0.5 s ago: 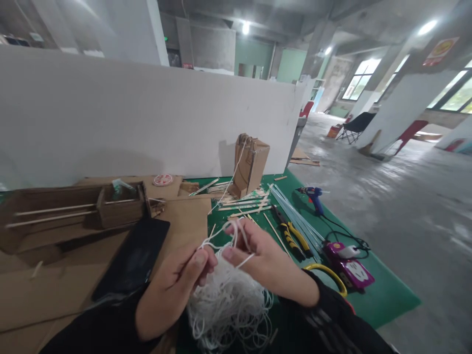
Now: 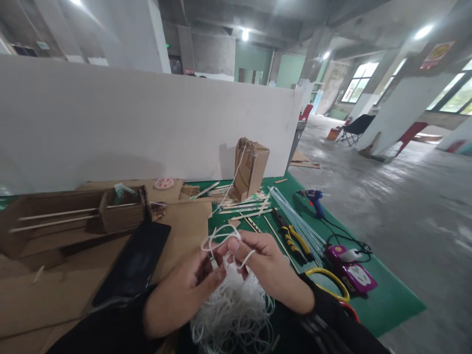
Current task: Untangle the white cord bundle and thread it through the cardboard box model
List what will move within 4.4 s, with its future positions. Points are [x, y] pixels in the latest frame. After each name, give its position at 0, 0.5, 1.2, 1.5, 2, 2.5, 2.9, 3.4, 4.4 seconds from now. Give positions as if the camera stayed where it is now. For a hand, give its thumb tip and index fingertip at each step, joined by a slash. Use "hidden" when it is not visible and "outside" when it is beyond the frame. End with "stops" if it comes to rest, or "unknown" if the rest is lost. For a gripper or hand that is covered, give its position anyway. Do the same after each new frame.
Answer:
tangled white cord bundle: [233, 308] [229, 309] [236, 303] [230, 308] [239, 306] [230, 310] [238, 310] [240, 311] [233, 291]
left hand: [225, 266]/[229, 266] [204, 258]/[211, 286] [218, 262]/[222, 281] [199, 253]/[210, 266] [229, 270]/[230, 289] [201, 255]/[208, 281] [223, 270]/[221, 257] [230, 283]/[231, 284] [215, 253]/[217, 265]
right hand: [229, 242]/[221, 259] [216, 288]/[221, 280] [234, 249]/[227, 243] [213, 283]/[212, 292] [242, 233]/[229, 239] [216, 290]/[215, 290] [222, 256]/[224, 268] [225, 248]/[226, 263] [251, 285]/[248, 276]

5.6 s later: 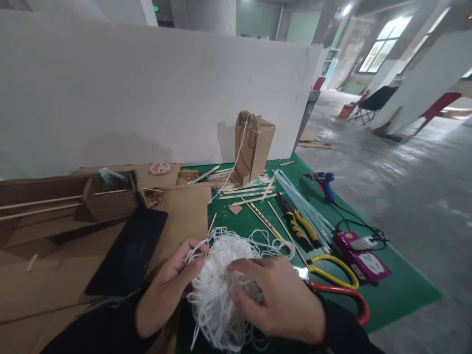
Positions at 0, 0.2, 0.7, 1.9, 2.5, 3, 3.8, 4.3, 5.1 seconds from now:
tangled white cord bundle: [223, 287] [224, 288] [233, 289] [237, 293] [233, 296] [232, 298] [228, 296] [229, 292] [228, 290]
left hand: [208, 255]/[206, 255] [207, 256]/[205, 257] [206, 258]/[206, 259] [222, 279]/[207, 299] [222, 279]/[206, 299] [225, 283]/[221, 280] [226, 282]/[221, 294] [222, 290]/[220, 297] [221, 288]/[216, 295]
right hand: [239, 288]/[232, 278] [240, 275]/[243, 282] [271, 254]/[271, 266] [263, 241]/[265, 252] [235, 282]/[227, 276] [236, 278]/[231, 287] [231, 292]/[230, 292] [236, 292]/[234, 299] [236, 296]/[232, 302]

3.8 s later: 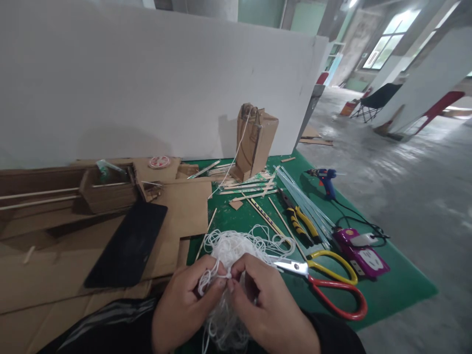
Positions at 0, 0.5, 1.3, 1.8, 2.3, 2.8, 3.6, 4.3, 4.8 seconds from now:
left hand: [226, 276]/[221, 288] [223, 284]/[220, 291] [222, 282]/[217, 289] [224, 281]/[218, 293] [221, 287]/[216, 288] [224, 281]/[222, 290] [229, 288]/[223, 284] [223, 277]/[217, 283] [231, 282]/[221, 301]
right hand: [232, 286]/[231, 286] [236, 286]/[234, 293] [236, 290]/[233, 296] [234, 288]/[229, 290] [237, 284]/[237, 290] [236, 291]/[236, 296] [239, 284]/[240, 288] [244, 282]/[243, 287] [242, 281]/[236, 258]

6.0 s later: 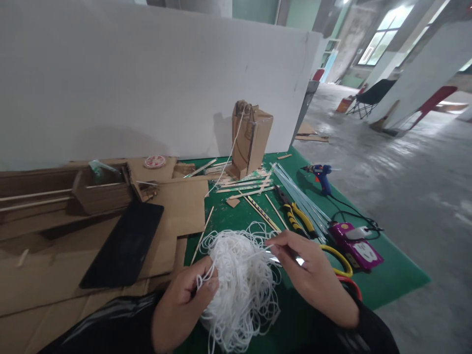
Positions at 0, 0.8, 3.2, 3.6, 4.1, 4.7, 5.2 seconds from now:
tangled white cord bundle: [237, 285] [236, 283] [236, 284] [232, 286] [225, 281] [227, 288] [227, 285]
left hand: [218, 276]/[206, 296] [201, 255]/[214, 264] unknown
right hand: [275, 248]/[268, 252] [309, 218]/[305, 215] [250, 261]/[247, 265] [233, 269]/[234, 271] [227, 275]/[226, 271] [228, 270]/[225, 270] [228, 271]/[226, 271]

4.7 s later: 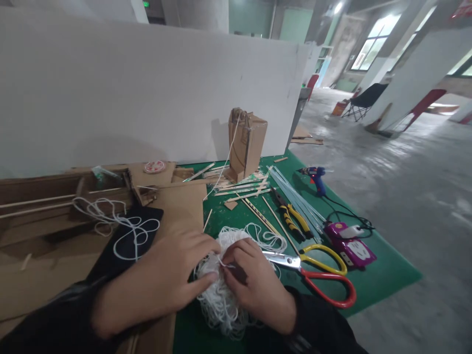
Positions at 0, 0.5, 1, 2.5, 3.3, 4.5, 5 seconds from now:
tangled white cord bundle: [225, 285] [224, 281] [224, 281] [223, 281] [228, 276] [248, 276] [239, 278]
left hand: [214, 267]/[216, 254] [175, 221]/[165, 242] [205, 249]/[202, 239] [132, 196]/[132, 202] [214, 272]/[220, 261] [181, 222]/[171, 257] [146, 217]/[125, 262]
right hand: [225, 269]/[222, 269] [226, 269]/[223, 270] [228, 269]/[224, 270] [230, 270]/[228, 270] [221, 309]/[221, 245] [265, 275]/[250, 269] [242, 287]/[235, 264]

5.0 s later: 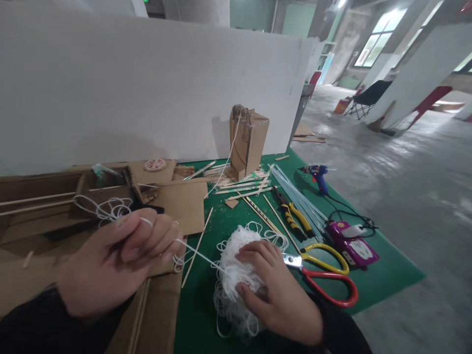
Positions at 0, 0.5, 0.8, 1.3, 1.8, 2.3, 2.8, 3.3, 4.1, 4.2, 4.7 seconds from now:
tangled white cord bundle: [240, 277] [232, 284] [231, 279] [236, 282] [244, 283] [247, 287] [249, 288] [249, 289] [248, 285] [247, 284] [247, 281]
left hand: [145, 216]/[124, 261] [164, 256]/[153, 331] [224, 213]/[203, 277] [227, 252]/[241, 249] [234, 237]/[226, 250] [242, 241]/[231, 250] [238, 260]/[233, 261] [242, 251]/[233, 264] [250, 249]/[237, 257] [248, 245]/[239, 256] [247, 238]/[236, 254]
right hand: [243, 287]/[236, 263] [222, 323]/[224, 272] [234, 291]/[227, 274] [244, 266]/[237, 259] [252, 263]/[246, 262] [253, 258]/[248, 257] [255, 250]/[250, 252] [251, 257]/[249, 254] [243, 262]/[249, 250] [244, 255]/[250, 250] [251, 246]/[257, 246]

